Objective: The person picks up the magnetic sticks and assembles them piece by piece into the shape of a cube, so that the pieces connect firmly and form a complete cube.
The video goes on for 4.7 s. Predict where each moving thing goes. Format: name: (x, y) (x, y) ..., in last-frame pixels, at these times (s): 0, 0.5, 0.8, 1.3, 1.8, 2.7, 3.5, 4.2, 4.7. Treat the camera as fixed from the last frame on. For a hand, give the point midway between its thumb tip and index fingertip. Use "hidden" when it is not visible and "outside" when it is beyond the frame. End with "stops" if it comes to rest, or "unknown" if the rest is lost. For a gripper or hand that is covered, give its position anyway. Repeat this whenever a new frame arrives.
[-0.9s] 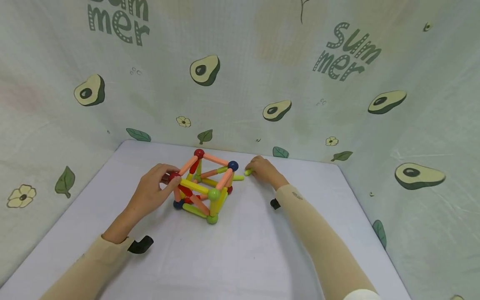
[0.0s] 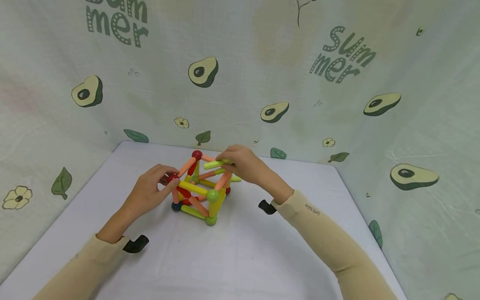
lime green magnetic stick: (215, 164) (190, 176) (191, 174) (196, 172) (196, 171) (196, 172) (195, 172) (191, 175) (191, 181)
lime green magnetic stick: (234, 179) hidden hidden hidden (235, 178) (236, 156) (216, 166) (212, 169) (209, 184)
right hand: (219, 167) (194, 178) (193, 176) (209, 163) (238, 173) (235, 158) (217, 168) (219, 168) (225, 168)

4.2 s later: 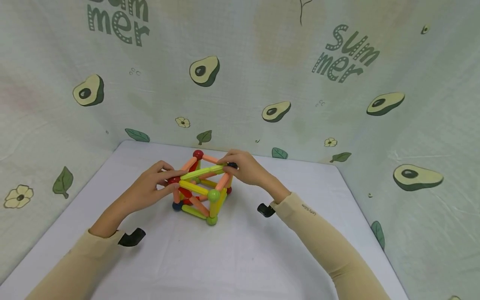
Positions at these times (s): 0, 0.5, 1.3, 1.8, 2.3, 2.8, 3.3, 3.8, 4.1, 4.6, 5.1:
lime green magnetic stick: (213, 169) (211, 184) hidden hidden hidden hidden hidden hidden hidden hidden (214, 170)
right hand: (221, 168) (226, 168) (198, 178) (194, 184) (188, 184) (187, 185) (185, 186) (189, 185) (193, 185) (194, 181) (213, 165)

